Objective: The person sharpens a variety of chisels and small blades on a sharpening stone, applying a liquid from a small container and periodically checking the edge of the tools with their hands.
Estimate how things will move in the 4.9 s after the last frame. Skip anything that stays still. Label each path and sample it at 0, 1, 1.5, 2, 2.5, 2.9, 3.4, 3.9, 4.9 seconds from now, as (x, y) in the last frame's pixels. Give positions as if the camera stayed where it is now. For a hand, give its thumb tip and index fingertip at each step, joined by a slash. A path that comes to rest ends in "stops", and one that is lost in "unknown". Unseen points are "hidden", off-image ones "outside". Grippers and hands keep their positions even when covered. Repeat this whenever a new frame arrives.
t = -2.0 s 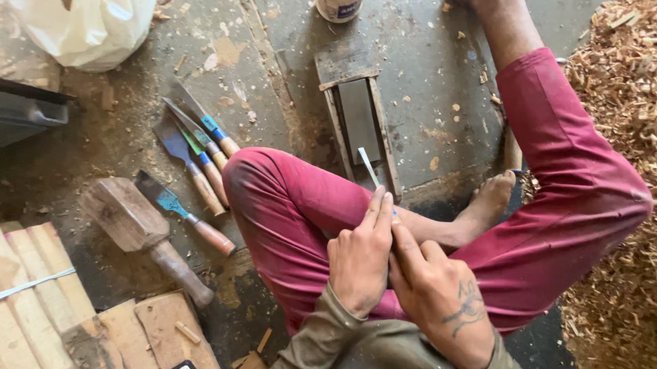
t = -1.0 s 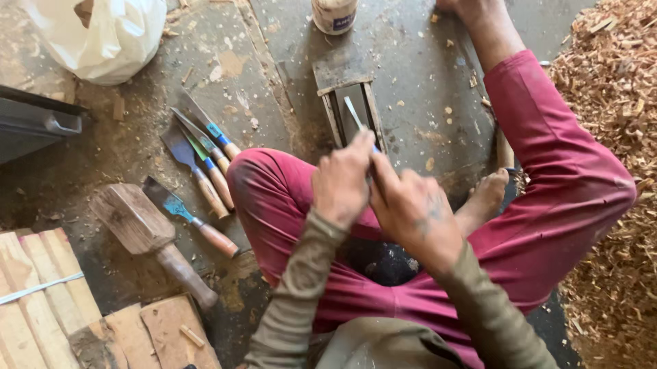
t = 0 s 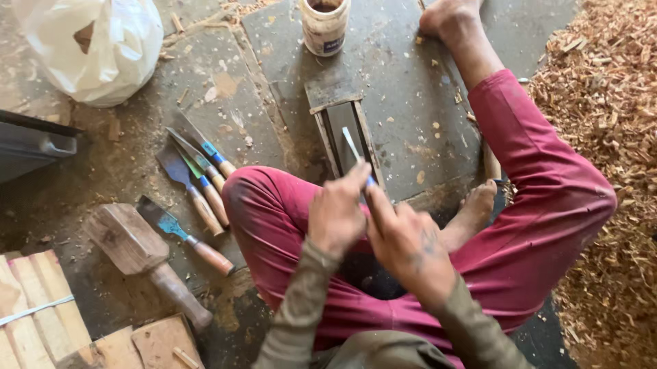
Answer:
narrow chisel with dark wooden handle, blue collar and green label: (369, 181) (378, 221) (374, 204) (395, 251) (396, 265) (397, 267) (387, 305) (420, 287) (429, 294)
left hand: (363, 194)/(370, 160) (367, 244)/(378, 204) (349, 183)/(333, 150) (392, 216)/(390, 197) (396, 222)/(392, 200) (399, 227)/(391, 186) (322, 258)/(332, 258) (345, 236)/(349, 219) (372, 235)/(366, 204)
right hand: (368, 214)/(368, 184) (378, 264)/(380, 220) (406, 253)/(405, 215) (383, 279)/(384, 278) (381, 299)/(386, 295) (384, 303)/(387, 297) (407, 325)/(413, 312) (437, 323)/(429, 286) (441, 331)/(442, 290)

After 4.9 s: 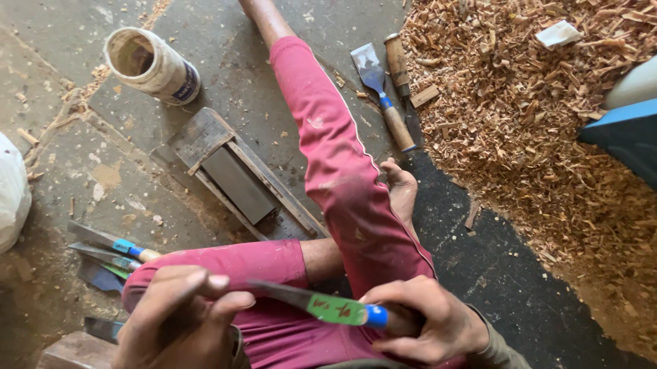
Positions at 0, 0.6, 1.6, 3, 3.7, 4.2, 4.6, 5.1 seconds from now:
narrow chisel with dark wooden handle, blue collar and green label: (359, 314) (424, 115) hidden hidden hidden hidden hidden hidden
narrow chisel with light wooden handle, blue collar and green label: (123, 274) (123, 274) (123, 274) (123, 274) (88, 329) outside (86, 366) outside
left hand: (256, 296)/(212, 286) (217, 282)/(219, 273) (239, 336)/(234, 331) (163, 278)/(151, 288) (165, 265)/(148, 274) (109, 317)/(116, 313) (185, 288)/(190, 268) (190, 313)/(197, 294)
right hand: (384, 347)/(367, 307) (420, 147)/(432, 118) (228, 263)/(214, 248) outside (108, 4)/outside (108, 7)/outside (60, 9)/outside (49, 18)/outside

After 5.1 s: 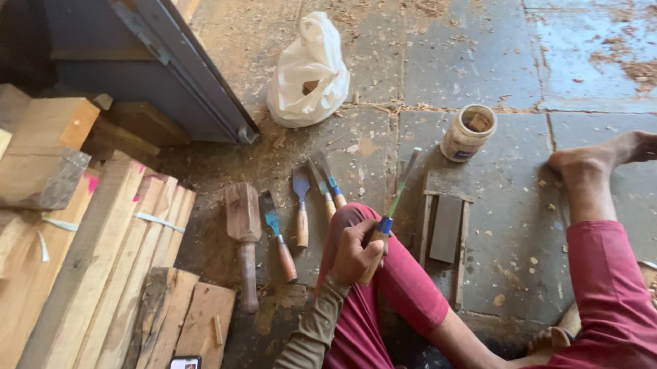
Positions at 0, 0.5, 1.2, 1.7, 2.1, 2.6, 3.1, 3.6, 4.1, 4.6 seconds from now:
narrow chisel with light wooden handle, blue collar and green label: (388, 218) (380, 192) (419, 196) (482, 261) (489, 281) (479, 286) (477, 280) (513, 284) (526, 278) (536, 282)
grey rectangular sharpening stone: (446, 228) (446, 228) (446, 228) (446, 228) (446, 228) (446, 228) (446, 228) (446, 228) (459, 214) (459, 211)
left hand: (378, 235)/(387, 232) (374, 215)/(382, 215) (407, 215)/(414, 209) (460, 260)/(482, 267) (480, 253)/(488, 248) (475, 258)/(475, 251) (479, 257)/(472, 232) (475, 221)/(460, 184) (481, 212)/(467, 177) (483, 212)/(464, 183)
right hand: (554, 75)/(566, 54) (554, 89)/(565, 68) (553, 227)/(560, 206) (452, 314)/(477, 284) (488, 321)/(468, 289) (462, 332)/(487, 302) (469, 325)/(480, 297) (498, 312)/(513, 295) (513, 306)/(517, 287) (521, 309)/(527, 290)

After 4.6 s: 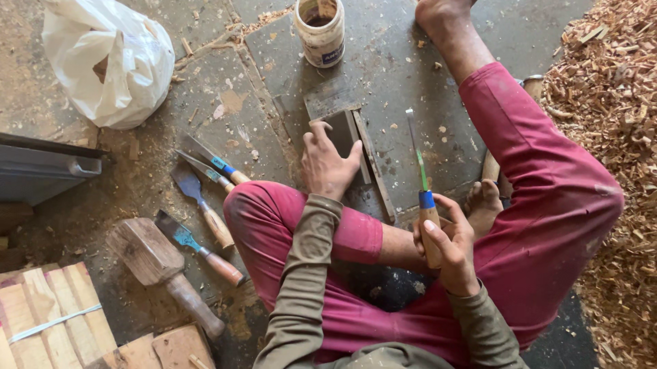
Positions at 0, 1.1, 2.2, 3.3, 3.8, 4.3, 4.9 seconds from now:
grey rectangular sharpening stone: (346, 147) (333, 139) (353, 146) stops
left hand: (359, 142)/(324, 126) (348, 141)/(318, 120) (346, 146)/(325, 139) (347, 149)/(329, 140) (353, 148)/(339, 142) (349, 152)/(338, 145) (370, 145)/(336, 127)

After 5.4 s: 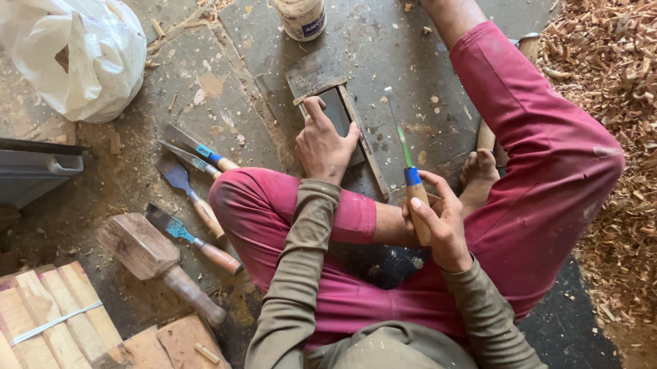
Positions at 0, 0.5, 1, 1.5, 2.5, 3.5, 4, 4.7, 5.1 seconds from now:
narrow chisel with light wooden handle, blue collar and green label: (411, 170) (410, 172) (398, 181) (381, 204) (365, 209) (354, 156) (346, 155) (365, 205) (357, 156)
left hand: (352, 120)/(318, 104) (357, 124)/(321, 108) (330, 126)/(297, 120) (331, 185)/(328, 167) (358, 218)/(353, 176) (356, 159)/(342, 125) (347, 162)/(332, 128) (363, 210)/(351, 174) (363, 161)/(345, 127)
right hand: (415, 200)/(415, 172) (413, 202)/(413, 175) (411, 227)/(405, 180) (398, 255)/(386, 216) (372, 257)/(369, 210) (361, 199)/(353, 160) (348, 199)/(341, 161) (370, 253)/(365, 207) (359, 192)/(356, 158)

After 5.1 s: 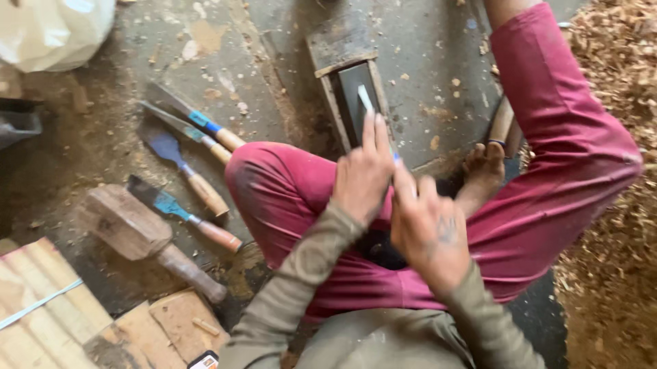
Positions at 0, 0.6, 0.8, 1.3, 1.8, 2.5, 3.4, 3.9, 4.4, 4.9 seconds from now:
narrow chisel with light wooden handle, blue collar and green label: (393, 155) (395, 183) (401, 186) (394, 198) (399, 202) (384, 162) (393, 208) (393, 201) (388, 184) (381, 161)
left hand: (388, 156)/(372, 116) (391, 188)/(376, 145) (396, 190)/(381, 150) (385, 198)/(375, 161) (389, 202)/(379, 167) (372, 163)/(363, 128) (378, 207)/(372, 170) (381, 198)/(373, 163) (373, 182)/(368, 142) (366, 157)/(363, 119)
right hand: (403, 200)/(403, 163) (403, 229)/(397, 190) (405, 232)/(405, 191) (404, 246)/(398, 200) (410, 246)/(404, 205) (396, 203)/(391, 171) (406, 256)/(401, 217) (406, 247)/(400, 206) (396, 228)/(392, 191) (388, 206)/(384, 166)

